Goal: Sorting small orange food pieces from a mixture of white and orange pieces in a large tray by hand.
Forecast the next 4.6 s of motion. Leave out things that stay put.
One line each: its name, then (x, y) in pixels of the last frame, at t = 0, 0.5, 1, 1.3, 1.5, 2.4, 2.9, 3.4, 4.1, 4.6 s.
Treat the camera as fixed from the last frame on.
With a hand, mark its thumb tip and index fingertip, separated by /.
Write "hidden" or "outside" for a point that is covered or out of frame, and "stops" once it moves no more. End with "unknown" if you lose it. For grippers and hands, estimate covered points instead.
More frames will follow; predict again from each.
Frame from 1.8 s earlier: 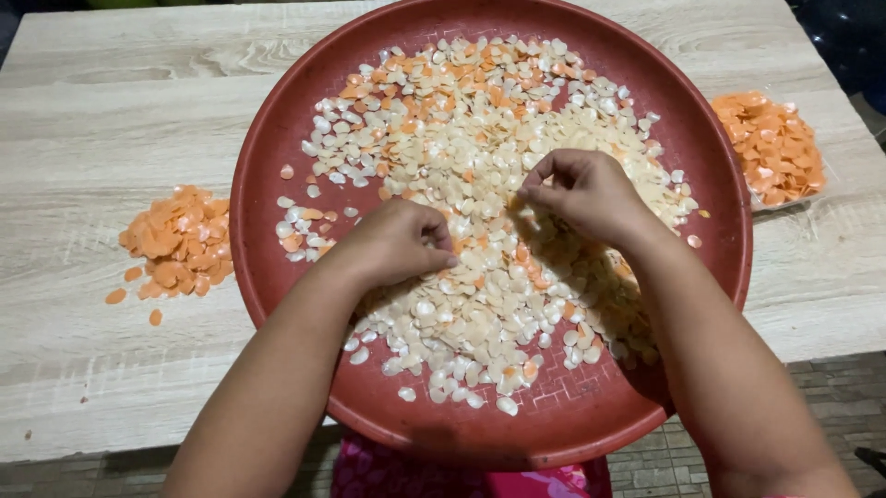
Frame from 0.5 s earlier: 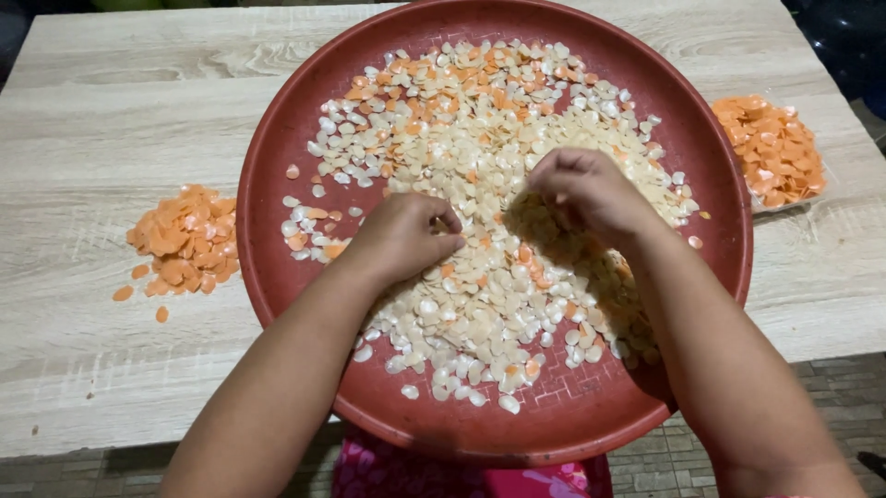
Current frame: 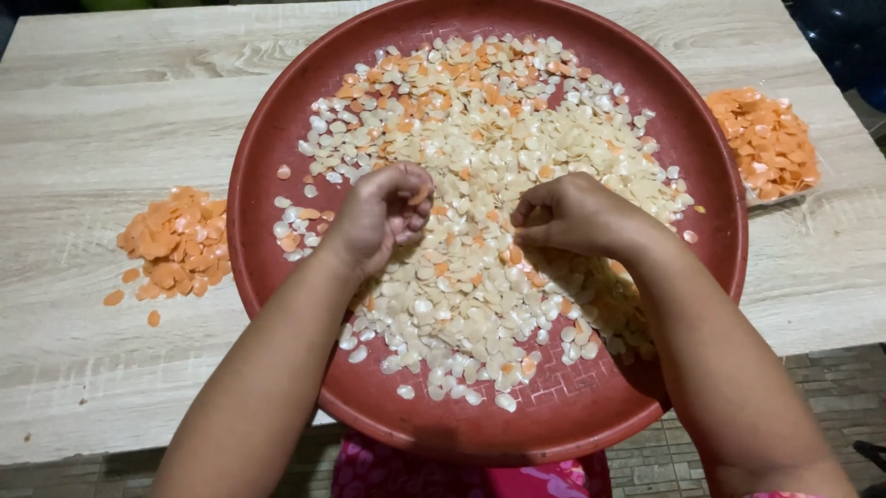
left hand: (418, 182)/(428, 187) (489, 244)/(497, 233) (504, 262)/(507, 252) (462, 210)/(464, 204) (443, 201)/(455, 191) (483, 225)/(487, 207) (480, 211)/(475, 206) (480, 205)/(482, 205) (423, 183)/(421, 184) (429, 247)/(421, 235)
right hand: (520, 245)/(522, 233) (567, 171)/(552, 166) (532, 281)/(533, 264) (529, 278)/(529, 266) (537, 236)/(537, 235) (503, 220)/(495, 210) (506, 205)/(498, 200) (518, 235)/(513, 222) (558, 168)/(549, 164) (591, 131)/(572, 137)

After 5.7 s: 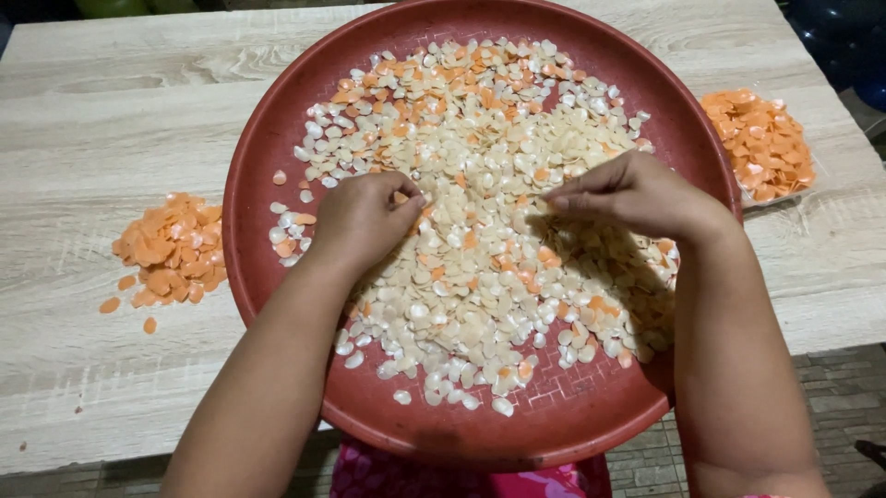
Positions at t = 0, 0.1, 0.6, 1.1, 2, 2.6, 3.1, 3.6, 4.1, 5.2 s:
left hand: (420, 206)/(420, 204) (424, 208)/(421, 203) (428, 203)/(429, 198) (532, 207)/(535, 205) (492, 177)/(490, 172) (510, 223)/(510, 221) (522, 219)/(521, 226) (518, 246)/(522, 245) (484, 216)/(484, 211) (489, 181)/(490, 182)
right hand: (556, 202)/(549, 203) (564, 188)/(552, 184) (607, 133)/(601, 140) (541, 180)/(538, 168) (540, 241)/(550, 237) (628, 148)/(617, 142) (555, 270)/(554, 250) (584, 183)/(573, 183) (555, 294)/(543, 295) (504, 232)/(500, 220)

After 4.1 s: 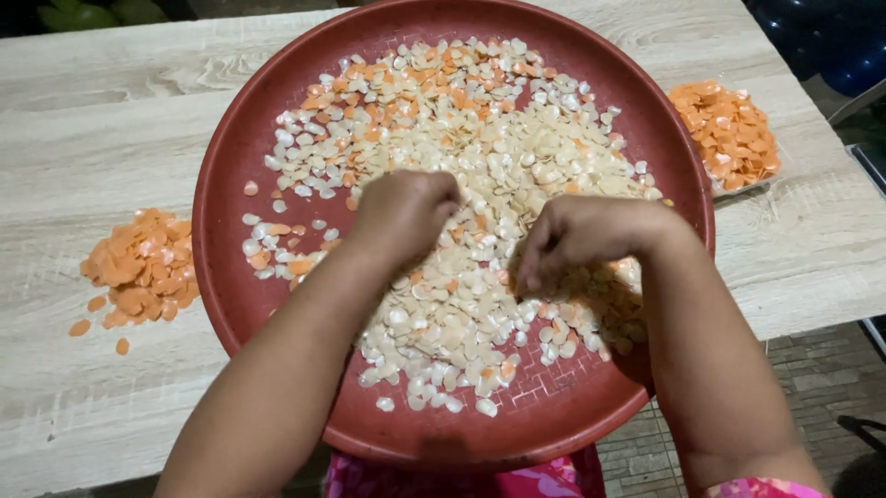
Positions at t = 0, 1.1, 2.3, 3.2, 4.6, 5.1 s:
left hand: (458, 219)/(458, 213) (459, 184)/(462, 184) (458, 172)/(467, 166) (474, 192)/(474, 186) (492, 228)/(491, 224) (431, 173)/(431, 174)
right hand: (529, 294)/(518, 295) (478, 234)/(474, 222) (470, 222)/(467, 215) (501, 174)/(500, 140) (515, 251)/(517, 242) (511, 293)/(511, 273)

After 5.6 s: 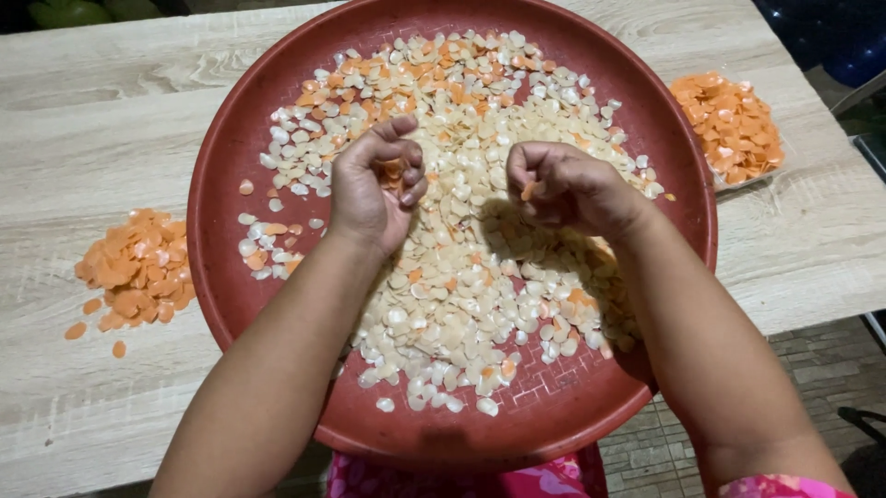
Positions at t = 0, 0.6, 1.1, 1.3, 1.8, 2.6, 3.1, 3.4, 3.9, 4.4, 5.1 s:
handful of orange food pieces: (530, 191) hidden hidden hidden (550, 176) (539, 172) hidden hidden hidden hidden (555, 169)
left hand: (400, 145)/(405, 128) (396, 124)/(407, 141) (423, 233)/(428, 227) (439, 228)/(440, 223) (464, 233)/(464, 224) (396, 144)/(420, 154) (482, 214)/(488, 199) (445, 188)/(449, 177) (464, 206)/(467, 196) (455, 179)/(454, 176) (469, 254)/(468, 256)
right hand: (538, 195)/(525, 188) (473, 241)/(454, 217) (475, 230)/(462, 214) (469, 241)/(466, 224) (528, 155)/(523, 157) (528, 154)/(521, 153) (497, 229)/(497, 215) (514, 200)/(513, 183) (506, 242)/(500, 228) (499, 240)/(495, 233) (556, 143)/(536, 148)

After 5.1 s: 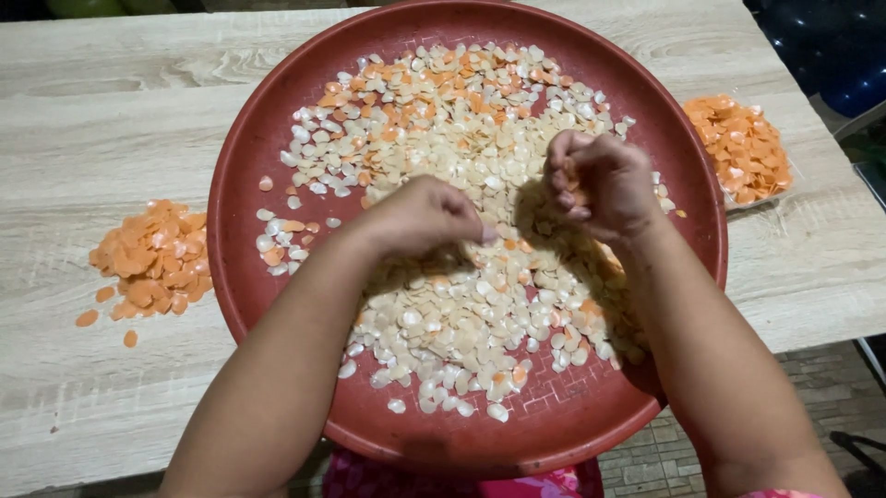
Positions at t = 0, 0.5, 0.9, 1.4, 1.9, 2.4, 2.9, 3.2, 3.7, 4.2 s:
handful of orange food pieces: hidden hidden hidden hidden (480, 230) (502, 249) (500, 244) hidden hidden hidden
handful of orange food pieces: (572, 180) hidden hidden hidden (564, 202) (513, 238) hidden hidden hidden hidden
left hand: (488, 258)/(486, 261) (478, 272)/(481, 259) (483, 272)/(479, 265) (469, 179)/(468, 177) (488, 177)/(517, 210) (488, 191)/(514, 224) (513, 184)/(505, 215) (391, 83)/(411, 135) (188, 193)/(167, 201) (158, 179)/(143, 182)
right hand: (575, 154)/(554, 159) (517, 257)/(511, 247) (521, 257)/(514, 249) (511, 267)/(511, 261) (570, 152)/(560, 162) (556, 180)/(506, 210) (593, 188)/(511, 196) (624, 183)/(543, 171) (574, 156)/(525, 163) (450, 228)/(452, 218)

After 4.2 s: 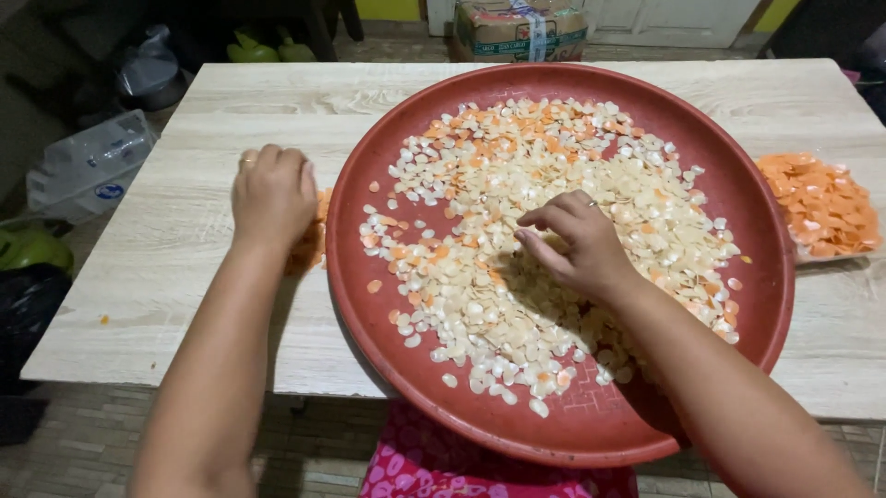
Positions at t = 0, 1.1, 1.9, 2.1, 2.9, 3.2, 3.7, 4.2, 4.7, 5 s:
left hand: (308, 169)/(297, 171) (563, 246)/(574, 197) (527, 233)/(544, 208) (530, 262)/(548, 235) (542, 217)/(545, 209) (534, 219)/(535, 217) (530, 227)/(531, 222) (510, 186)/(519, 186) (530, 203)/(532, 205) (519, 225)/(520, 224)
right hand: (519, 231)/(522, 223) (607, 182)/(611, 175) (627, 211)/(626, 189) (589, 248)/(582, 212) (565, 236)/(562, 220) (574, 217)/(574, 208) (536, 231)/(538, 216) (613, 192)/(600, 188) (581, 232)/(570, 214) (597, 209)/(596, 192)

